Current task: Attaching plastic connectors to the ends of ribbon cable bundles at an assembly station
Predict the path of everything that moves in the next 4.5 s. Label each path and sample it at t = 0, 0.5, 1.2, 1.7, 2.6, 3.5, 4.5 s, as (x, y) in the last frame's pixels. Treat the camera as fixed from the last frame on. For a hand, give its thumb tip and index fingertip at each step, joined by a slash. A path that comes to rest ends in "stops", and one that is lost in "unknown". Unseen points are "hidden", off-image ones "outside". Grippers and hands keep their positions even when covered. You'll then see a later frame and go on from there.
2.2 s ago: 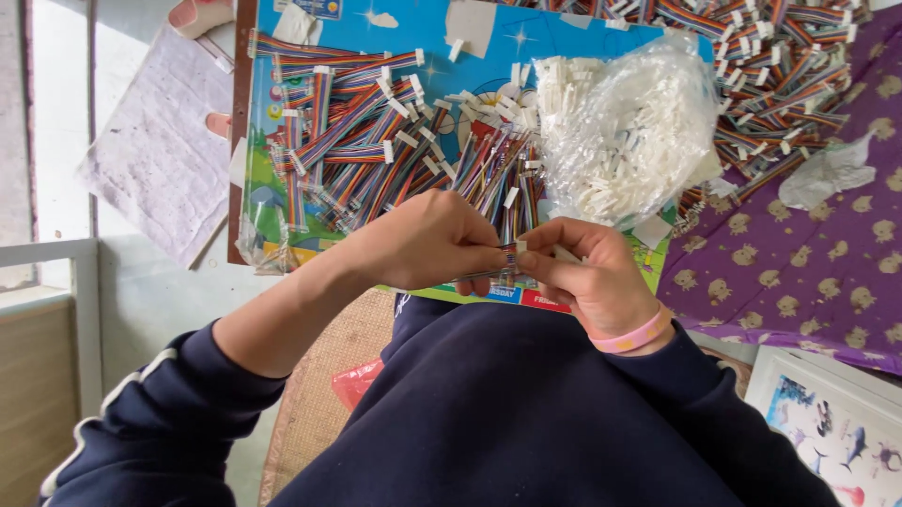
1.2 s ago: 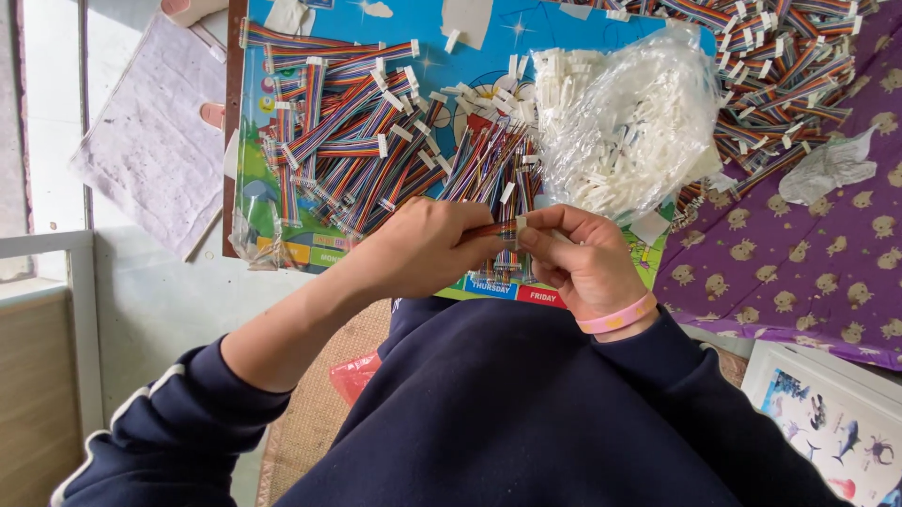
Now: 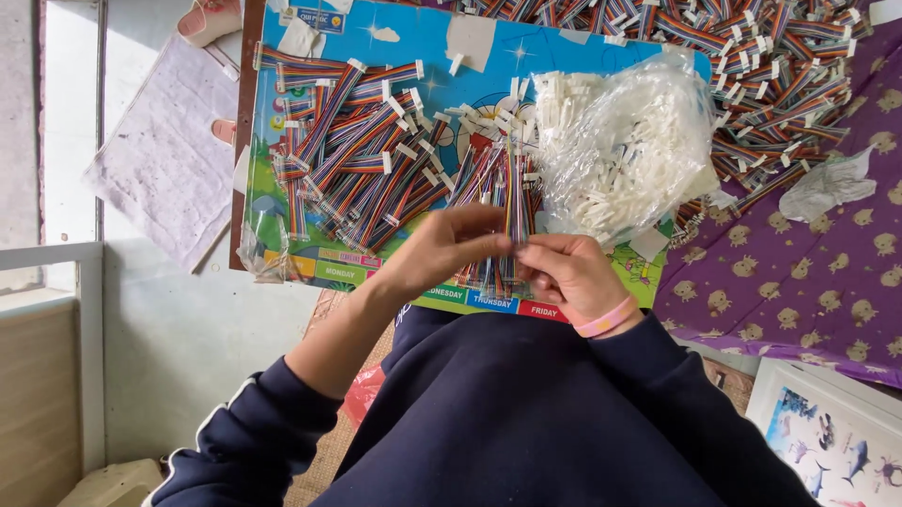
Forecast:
rainbow ribbon cable: (516, 194) (560, 217) (559, 183) (538, 190) (517, 278) (504, 282) (483, 270)
left hand: (515, 243)/(515, 234) (518, 197)/(554, 223) (584, 257)/(591, 273) (555, 247)/(543, 266) (574, 244)/(569, 257) (564, 250)/(565, 263) (534, 242)/(539, 251)
right hand: (514, 250)/(507, 254) (579, 281)/(610, 295) (567, 282)/(568, 293) (544, 281)/(566, 306) (570, 209)/(556, 221) (568, 209)/(556, 224) (566, 242)/(550, 210)

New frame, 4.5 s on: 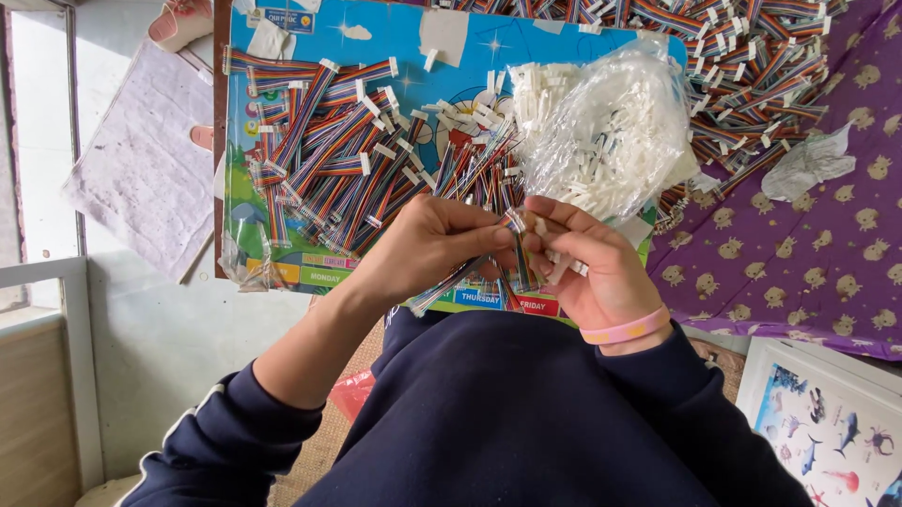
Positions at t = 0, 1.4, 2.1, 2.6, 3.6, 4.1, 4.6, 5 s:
rainbow ribbon cable: (462, 270) (435, 284) (423, 290) (419, 293) (482, 241) (467, 255) (304, 98) (304, 98)
white plastic connector: (537, 227) (525, 265) (518, 273) (510, 263) (519, 236) (498, 252) (335, 46) (335, 46)
left hand: (511, 240)/(517, 248) (502, 286)/(507, 283) (499, 287)/(500, 290) (499, 278)/(492, 298) (496, 243)/(489, 266) (481, 256)/(490, 278) (445, 221)/(423, 210) (479, 237)/(464, 246)
right hand: (545, 238)/(528, 206) (541, 273)/(525, 251) (528, 281)/(521, 271) (517, 275)/(516, 265) (518, 248)/(521, 240) (497, 262)/(500, 252) (529, 223)/(510, 213) (479, 219)/(467, 235)

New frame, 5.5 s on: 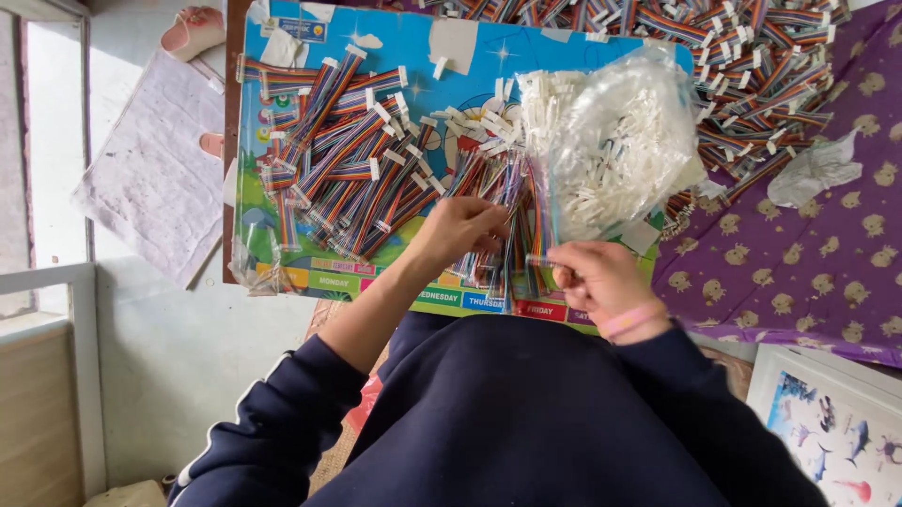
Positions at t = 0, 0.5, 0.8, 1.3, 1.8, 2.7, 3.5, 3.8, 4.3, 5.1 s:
rainbow ribbon cable: (540, 204) (575, 153) (541, 171) (513, 213) (499, 272) (487, 279) (478, 292) (478, 296) (463, 297) (465, 297)
left hand: (511, 208)/(510, 220) (520, 213)/(527, 213) (542, 228)/(538, 254) (509, 116)/(531, 129) (563, 231)/(566, 250) (544, 236)/(544, 259) (537, 274)/(535, 285) (532, 284)/(535, 291) (520, 297)/(524, 300) (523, 302)/(525, 299)
right hand: (550, 250)/(550, 262) (570, 247)/(561, 256) (543, 257)/(558, 276) (522, 295)/(537, 317) (574, 203)/(552, 206) (553, 205)/(546, 226) (547, 266)/(531, 242) (554, 259)/(534, 258) (559, 282)/(543, 263) (559, 277)/(538, 255)

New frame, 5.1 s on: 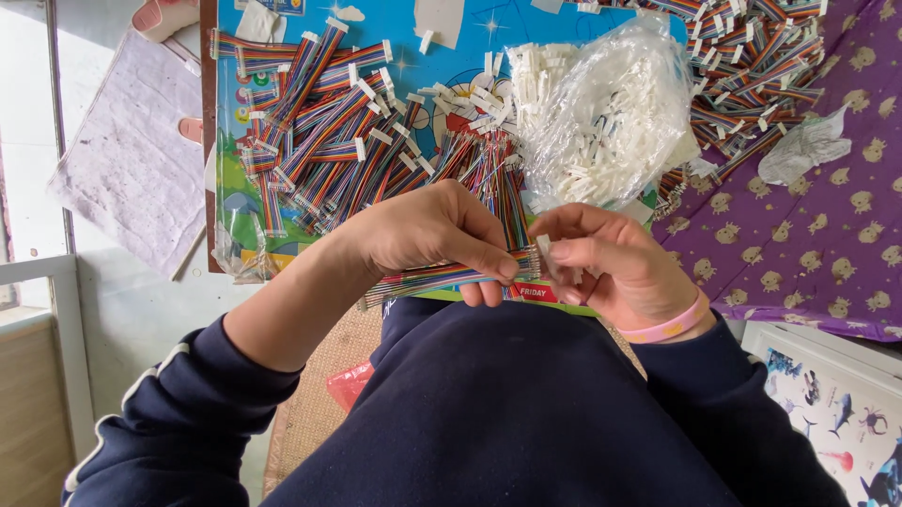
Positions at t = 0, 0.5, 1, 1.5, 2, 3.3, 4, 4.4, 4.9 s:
rainbow ribbon cable: (451, 276) (461, 280) (451, 288) (446, 291) (447, 287) (499, 237) (300, 103) stops
rainbow ribbon cable: hidden hidden hidden hidden hidden hidden (447, 191) (444, 215) (483, 158)
white plastic connector: (545, 251) (561, 269) (545, 265) (542, 264) (536, 262) (535, 234) (332, 50) stops
left hand: (512, 280)/(513, 277) (520, 274)/(523, 275) (516, 291)/(520, 289) (514, 290)/(519, 288) (515, 284)/(518, 285) (516, 250)/(506, 272) (431, 200)/(429, 187) (452, 205)/(453, 215) (493, 228)/(529, 220)
right hand: (548, 254)/(527, 232) (556, 252)/(539, 242) (558, 268)/(540, 246) (555, 269)/(543, 246) (550, 266)/(533, 250) (538, 242)/(535, 233) (561, 184)/(547, 169) (459, 234)/(446, 265) (515, 245)/(506, 249)

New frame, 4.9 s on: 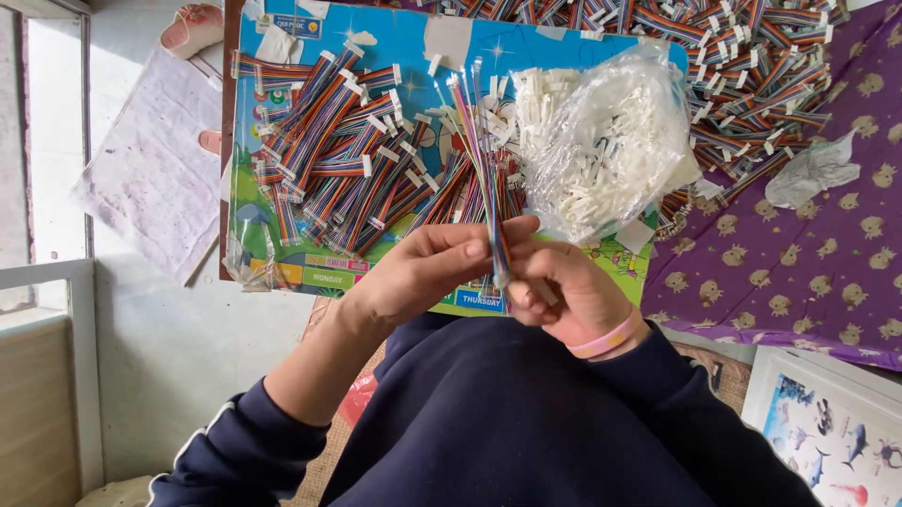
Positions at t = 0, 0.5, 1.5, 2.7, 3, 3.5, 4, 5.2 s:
rainbow ribbon cable: (483, 180) (501, 171) (499, 298) (465, 278) (461, 279) (447, 293) (453, 301) (434, 300)
white plastic connector: hidden hidden hidden hidden hidden (524, 238) (535, 267) (527, 281)
left hand: (490, 247)/(525, 240) (530, 258)/(537, 263) (541, 254)/(509, 274) (530, 231)/(531, 255) (522, 243)/(523, 256) (506, 272)/(506, 279) (514, 294)/(517, 294) (500, 306)/(504, 307)
right hand: (513, 264)/(505, 267) (508, 273)/(510, 294) (536, 212)/(530, 211) (540, 189)/(567, 261) (544, 198)/(540, 249) (532, 259)/(512, 225) (518, 259)/(498, 234) (535, 290)/(510, 261)

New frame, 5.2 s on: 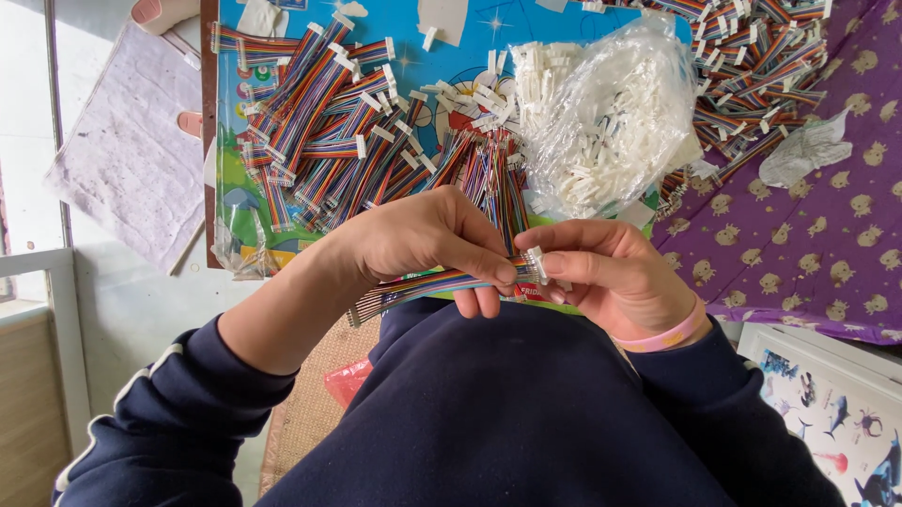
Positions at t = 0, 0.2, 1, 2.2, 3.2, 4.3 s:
left hand: (511, 289)/(514, 290) (512, 287)/(515, 289) (517, 275)/(525, 272) (525, 284)/(527, 285) (517, 291)/(521, 293) (524, 271)/(521, 286)
right hand: (545, 272)/(518, 243) (546, 268)/(521, 237) (554, 249)/(538, 230) (556, 252)/(542, 227) (550, 280)/(536, 259) (544, 257)/(534, 245)

